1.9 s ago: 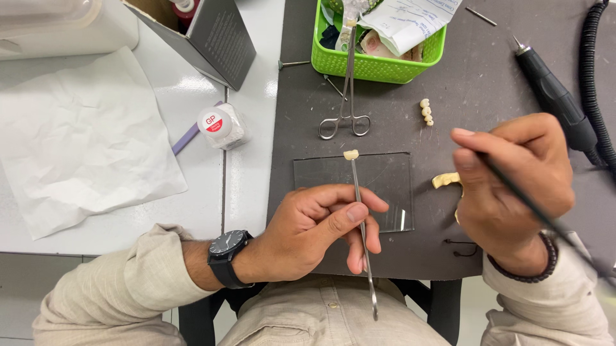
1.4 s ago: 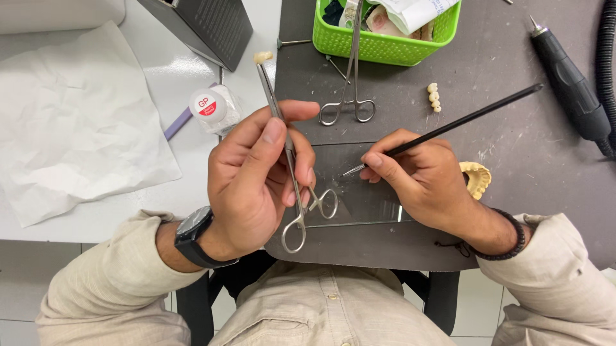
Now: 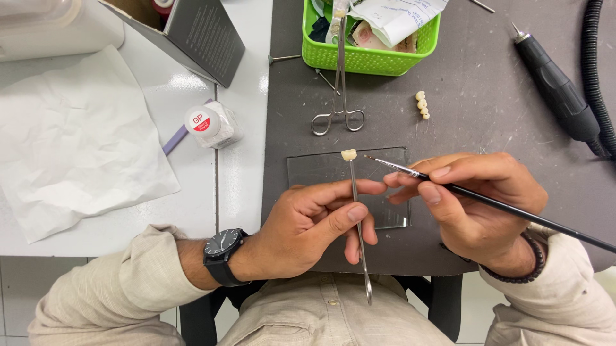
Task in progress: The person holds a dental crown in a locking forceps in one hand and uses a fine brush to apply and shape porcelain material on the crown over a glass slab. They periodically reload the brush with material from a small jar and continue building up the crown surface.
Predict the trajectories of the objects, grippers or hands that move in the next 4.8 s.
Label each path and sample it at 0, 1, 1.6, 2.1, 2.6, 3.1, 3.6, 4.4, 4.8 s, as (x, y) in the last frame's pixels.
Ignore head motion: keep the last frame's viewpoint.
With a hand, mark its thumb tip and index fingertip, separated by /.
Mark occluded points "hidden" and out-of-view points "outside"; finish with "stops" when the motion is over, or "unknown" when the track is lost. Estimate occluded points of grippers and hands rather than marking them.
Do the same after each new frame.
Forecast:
steel locking forceps with dental crown: (360, 229) (353, 224) (367, 242) (364, 242) (362, 243) (360, 242) (370, 241) (371, 248) (370, 248)
fine black-handled brush: (491, 202) (520, 147) (382, 176) (378, 179) (377, 175) (373, 179) (494, 205) (479, 222) (478, 222)
left hand: (357, 209)/(383, 189) (348, 197)/(372, 194) (356, 209)/(375, 217) (354, 211)/(373, 220) (350, 207)/(375, 220) (348, 206)/(372, 217) (354, 218)/(372, 225) (357, 229)/(376, 235) (357, 229)/(377, 235)
right hand: (429, 181)/(440, 166) (453, 140)/(466, 128) (405, 155)/(404, 139) (399, 155)/(397, 141) (400, 154)/(396, 141) (395, 158)/(391, 143) (442, 190)/(440, 174) (412, 203)/(418, 192) (412, 203)/(417, 192)

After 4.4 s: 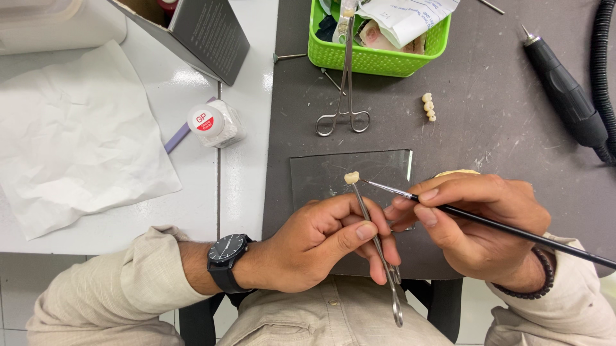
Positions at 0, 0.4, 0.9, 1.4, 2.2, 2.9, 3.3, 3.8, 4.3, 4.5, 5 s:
fine black-handled brush: (493, 223) (491, 223) (522, 162) (387, 197) (406, 205) (404, 189) (509, 210) (492, 222) (492, 222) (494, 222) (479, 200)
right hand: (422, 202)/(429, 191) (422, 202)/(428, 191) (451, 160)/(467, 144) (417, 164)/(408, 150) (419, 160)/(411, 144) (421, 151)/(421, 139) (448, 185)/(451, 170) (421, 200)/(431, 188) (419, 197)/(428, 187) (423, 198)/(432, 185) (425, 162)/(432, 145)

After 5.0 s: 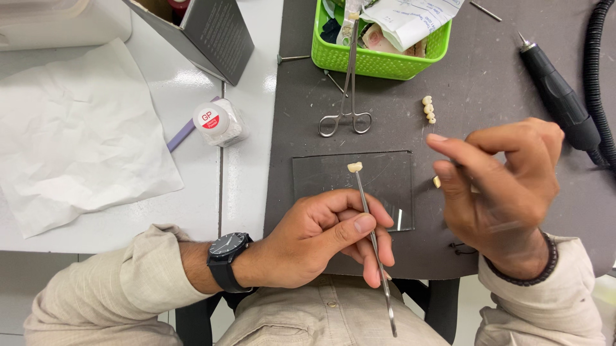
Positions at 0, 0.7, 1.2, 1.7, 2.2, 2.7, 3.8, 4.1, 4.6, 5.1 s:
steel locking forceps with dental crown: (375, 247) (375, 248) (374, 248) (375, 247) (290, 169) (292, 171) (365, 248) stops
fine black-handled brush: (486, 197) (379, 190) (384, 192) (399, 189) (456, 154) (432, 167) (482, 223) stops
left hand: (365, 220)/(384, 225) (368, 223)/(383, 229) (366, 225)/(383, 229) (370, 232)/(389, 230) (269, 147)/(301, 123) (274, 150)/(306, 124) (364, 233)/(387, 221) stops
right hand: (432, 159)/(439, 143) (411, 170)/(405, 152) (417, 162)/(409, 147) (425, 155)/(419, 144) (383, 177)/(381, 169) (362, 190)/(366, 179) (419, 199)/(433, 188) (414, 200)/(427, 189) stops

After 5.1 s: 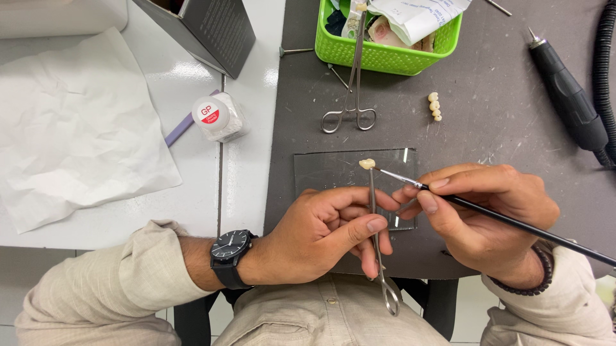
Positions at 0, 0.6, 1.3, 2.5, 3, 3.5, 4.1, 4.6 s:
fine black-handled brush: (498, 216) (498, 217) (388, 194) (380, 176) (388, 184) (408, 209) (402, 185) (399, 176)
left hand: (377, 222)/(399, 209) (376, 223)/(398, 211) (372, 220)/(394, 204) (367, 223)/(386, 212) (367, 224)/(385, 212) (368, 225)/(387, 211) (368, 226)/(395, 209) (358, 215)/(391, 199)
right hand: (426, 188)/(437, 179) (435, 188)/(448, 177) (424, 161)/(417, 147) (428, 173)/(414, 171) (433, 175)/(412, 173) (449, 182)/(436, 184) (459, 189)/(436, 187) (449, 177)/(428, 175)

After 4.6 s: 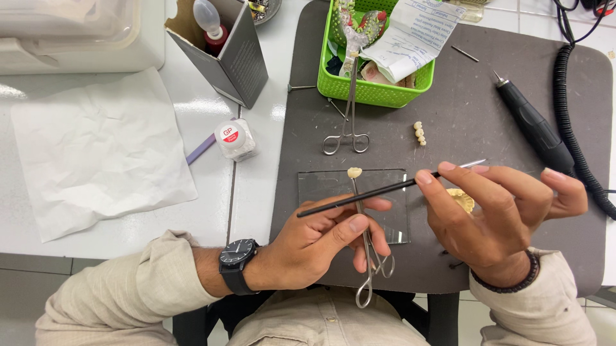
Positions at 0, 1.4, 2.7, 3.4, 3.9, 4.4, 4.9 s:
steel locking forceps with dental crown: (365, 235) (303, 155) (368, 243) stops
fine black-handled brush: (395, 186) (421, 155) (497, 234) (496, 236) (484, 245) (482, 247) (520, 205)
left hand: (359, 219)/(388, 206) (287, 135)/(323, 117) (363, 229)/(387, 211) (363, 228)/(387, 211) (361, 227)/(387, 210) (361, 227)/(388, 210) (354, 218)/(377, 221)
right hand: (439, 186)/(420, 185) (371, 185)/(372, 181) (432, 205)/(435, 195) (428, 206)/(431, 195) (422, 210)/(429, 202) (419, 214)/(424, 206) (429, 180)/(443, 166)

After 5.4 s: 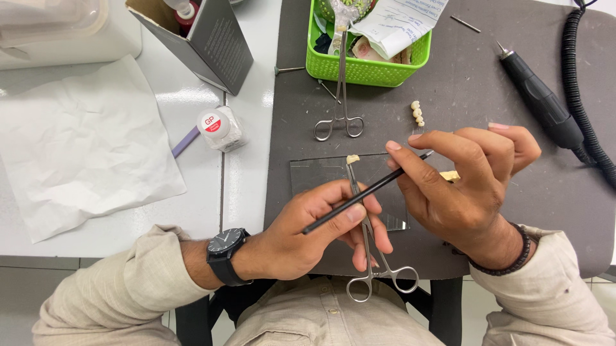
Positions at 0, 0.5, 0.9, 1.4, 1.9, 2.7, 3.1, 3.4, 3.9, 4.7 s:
steel locking forceps with dental crown: (367, 228) (368, 232) (369, 233) (358, 214) (317, 142) (280, 202) (301, 207) (302, 215) (299, 220) (309, 229)
fine black-handled brush: (373, 187) (372, 196) (371, 184) (448, 198) (435, 184) (436, 125) (426, 117) (430, 127) (420, 129) (459, 158)
left hand: (355, 207)/(374, 214) (359, 213)/(375, 219) (358, 212)/(377, 221) (346, 193)/(367, 199) (303, 126)/(326, 106) (279, 196)/(294, 168) (300, 204)/(316, 179) (302, 212)/(320, 189) (298, 215)/(316, 193) (305, 225)/(324, 208)
right hand: (400, 163)/(391, 149) (404, 159)/(395, 147) (402, 160)/(396, 146) (424, 145)/(430, 130) (367, 177)/(373, 159) (380, 144)/(366, 143) (381, 143)/(376, 144) (376, 152)/(376, 152) (371, 157)/(370, 158) (397, 158)/(399, 155)

